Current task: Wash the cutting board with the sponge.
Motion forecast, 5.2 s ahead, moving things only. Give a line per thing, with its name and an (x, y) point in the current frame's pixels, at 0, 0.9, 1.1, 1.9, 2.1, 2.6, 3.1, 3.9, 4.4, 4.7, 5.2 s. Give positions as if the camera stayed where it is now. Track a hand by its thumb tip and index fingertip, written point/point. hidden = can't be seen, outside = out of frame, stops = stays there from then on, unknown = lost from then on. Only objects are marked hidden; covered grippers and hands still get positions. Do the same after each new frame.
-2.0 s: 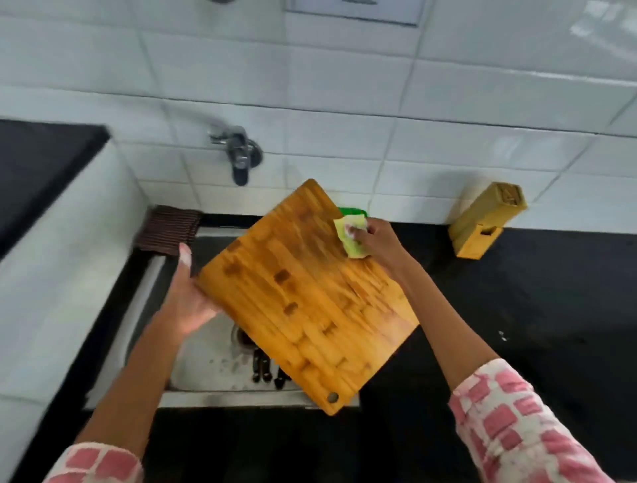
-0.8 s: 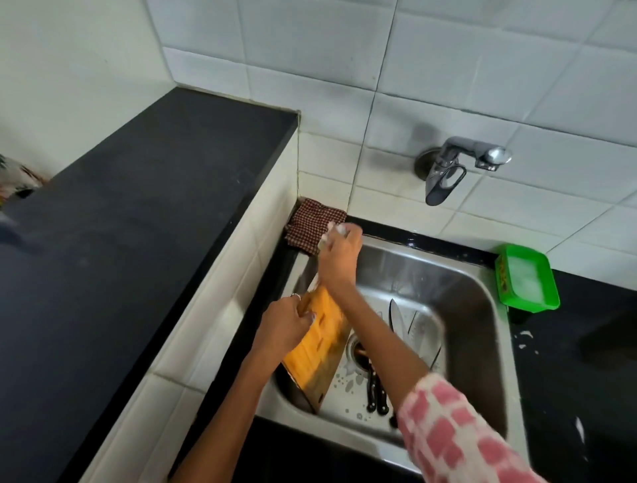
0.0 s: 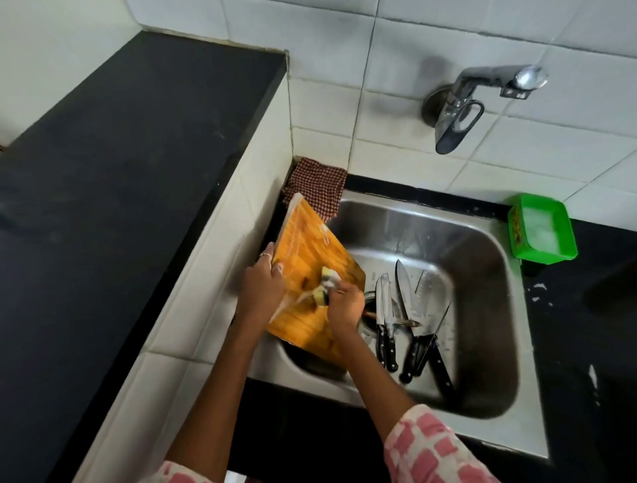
yellow-green sponge: (325, 285) (355, 266) (313, 270) (364, 288) (295, 303) (310, 326) (359, 318) (371, 314) (343, 324) (366, 341) (316, 323)
left hand: (277, 263)/(270, 243) (288, 244)/(289, 219) (294, 254)/(288, 232) (300, 253)/(291, 221) (298, 254)/(292, 223) (301, 251)/(297, 223) (302, 255)/(303, 230) (301, 271)/(300, 242) (302, 266)/(300, 242) (301, 269)/(299, 243) (300, 253)/(303, 233)
right hand: (330, 289)/(331, 285) (355, 274)/(354, 273) (317, 275)/(314, 270) (364, 296)/(366, 295) (305, 316)/(297, 305) (318, 328)/(314, 320) (366, 317)/(365, 313) (381, 308)/(377, 307) (346, 322)/(356, 316) (369, 336)/(374, 332) (326, 332)/(323, 321)

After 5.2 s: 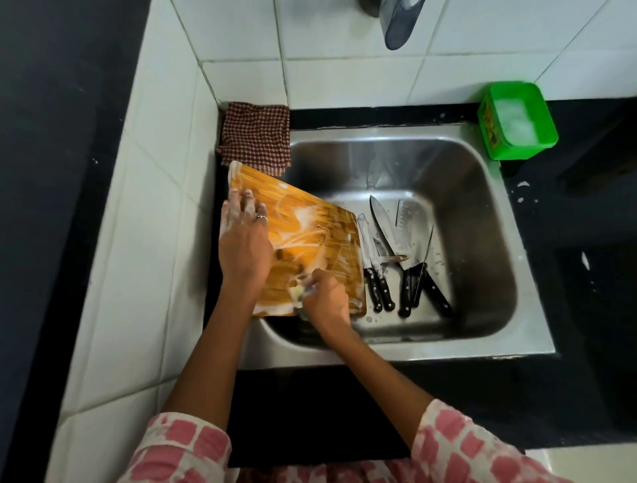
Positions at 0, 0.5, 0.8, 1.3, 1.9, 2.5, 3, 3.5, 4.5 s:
wooden cutting board: (297, 247) (295, 247) (298, 247) (315, 255) (364, 234) (303, 247) (296, 232) (294, 250) (293, 256)
yellow-green sponge: (300, 290) (322, 286) (326, 292) (276, 163) (376, 176) (320, 144) (263, 230) (249, 222) (313, 228)
left hand: (258, 221)/(255, 196) (260, 219)/(238, 186) (259, 218)/(223, 199) (296, 197)/(288, 208) (345, 176)/(361, 167) (251, 162)/(308, 174) (255, 176)/(260, 169) (231, 224)/(220, 209) (233, 217)/(224, 180)
right hand: (313, 296)/(308, 285) (321, 286)/(336, 275) (327, 288)/(338, 276) (300, 163)/(275, 158) (369, 191)/(376, 183) (320, 152)/(318, 136) (254, 244)/(250, 213) (259, 228)/(250, 226) (313, 232)/(310, 234)

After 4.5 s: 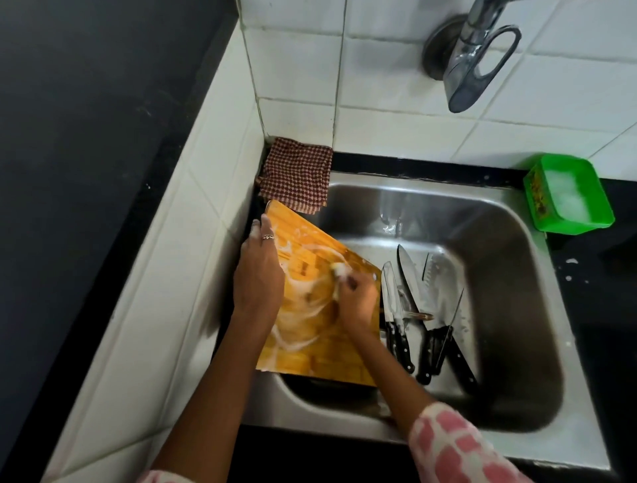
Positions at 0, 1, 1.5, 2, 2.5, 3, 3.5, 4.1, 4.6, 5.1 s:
wooden cutting board: (317, 301) (321, 296) (324, 296) (324, 294) (323, 293) (322, 294) (318, 291) (309, 291) stops
yellow-green sponge: (339, 272) (347, 272) (383, 288) (328, 300) (301, 307) (320, 342) (370, 338) (381, 274) (364, 345) (366, 357)
left hand: (262, 250)/(259, 212) (293, 263)/(288, 235) (291, 259)/(286, 232) (296, 260)/(290, 229) (300, 256)/(296, 225) (295, 259)/(295, 232) (318, 280)/(322, 252) (345, 335)/(348, 293) (344, 335)/(348, 294) (336, 324)/(344, 296)
right hand: (339, 276)/(335, 277) (351, 279)/(350, 274) (389, 291)/(385, 288) (334, 306)/(334, 297) (314, 313)/(311, 303) (324, 345)/(321, 333) (375, 330)/(375, 328) (390, 272)/(385, 269) (363, 337)/(364, 339) (366, 353)/(366, 350)

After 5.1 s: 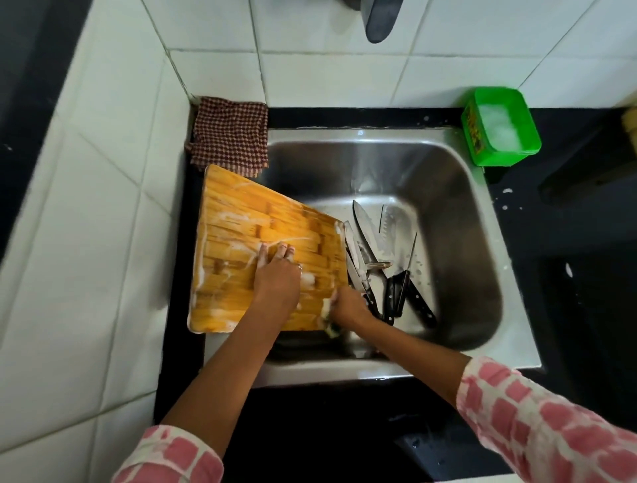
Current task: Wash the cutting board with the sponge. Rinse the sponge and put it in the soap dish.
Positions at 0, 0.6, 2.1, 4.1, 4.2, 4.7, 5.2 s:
wooden cutting board: (267, 254) (270, 255) (297, 252) stops
yellow-green sponge: (329, 312) (267, 304) (367, 184) (366, 234) (371, 225) (366, 207) (358, 212)
chrome faucet lever: (381, 19) (381, 19) outside (364, 3) stops
left hand: (295, 285)/(300, 257) (251, 274)/(236, 243) outside/(377, 22) (366, 194)/(381, 187) (368, 203)/(385, 195) (343, 191)/(358, 194) outside/(328, 6)
right hand: (329, 308)/(329, 305) (266, 296)/(267, 293) (362, 167)/(357, 173) (361, 206)/(354, 213) (360, 214)/(360, 208) (352, 207)/(353, 191) (363, 183)/(351, 201)

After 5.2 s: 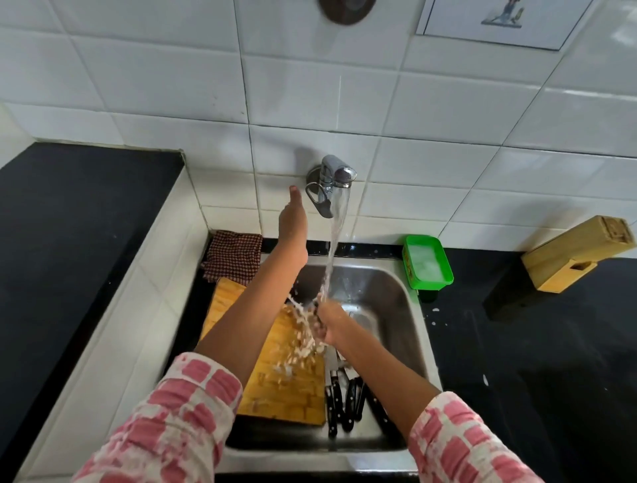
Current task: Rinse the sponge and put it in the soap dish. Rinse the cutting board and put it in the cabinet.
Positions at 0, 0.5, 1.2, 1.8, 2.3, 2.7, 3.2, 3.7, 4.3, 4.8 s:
wooden cutting board: (269, 357) (269, 357) (269, 357) (269, 357) (269, 357) (267, 353) (277, 350) (305, 340) (316, 334) (313, 341)
yellow-green sponge: (317, 321) (311, 320) (356, 304) (423, 263) stops
left hand: (294, 186)/(297, 200) (294, 174)/(311, 185) (335, 211)/(326, 209) (422, 296)/(411, 278) (361, 279)/(353, 271) (238, 324)/(198, 306) (252, 305)/(248, 313) (305, 285)/(301, 285) (321, 282)/(314, 274) (318, 286)/(310, 280)
right hand: (320, 300)/(309, 313) (308, 322)/(314, 317) (361, 298)/(367, 290) (450, 270)/(453, 264) (435, 257)/(443, 257) (336, 196)/(332, 191) (333, 194)/(334, 195) (327, 196)/(327, 201) (325, 202)/(324, 204) (321, 252)/(335, 264)

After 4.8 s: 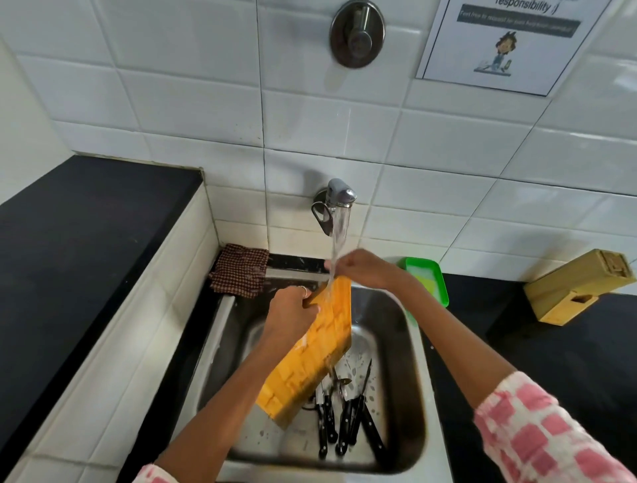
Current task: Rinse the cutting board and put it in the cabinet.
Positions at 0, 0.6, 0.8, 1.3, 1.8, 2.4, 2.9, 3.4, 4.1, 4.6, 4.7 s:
wooden cutting board: (309, 351) (303, 357) (299, 359) (313, 360) (294, 366) (335, 353) (329, 349) (324, 357) (319, 371) (323, 366) (323, 366)
left hand: (317, 299)/(310, 294) (332, 303)/(328, 305) (323, 301)/(323, 306) (281, 293)/(279, 303) (266, 295)/(262, 303) (329, 345)/(306, 327) (305, 351)/(282, 340) (315, 324)/(294, 320) (332, 295)/(303, 261) (310, 281)/(312, 277) (315, 277)/(319, 279)
right hand: (323, 267)/(336, 280) (325, 277)/(318, 284) (314, 259)/(307, 273) (276, 318)/(283, 292) (320, 334)/(332, 318) (400, 314)/(395, 335) (396, 315)/(390, 336) (378, 320)/(376, 340) (318, 322)/(320, 317) (319, 293)/(310, 296) (323, 291)/(318, 295)

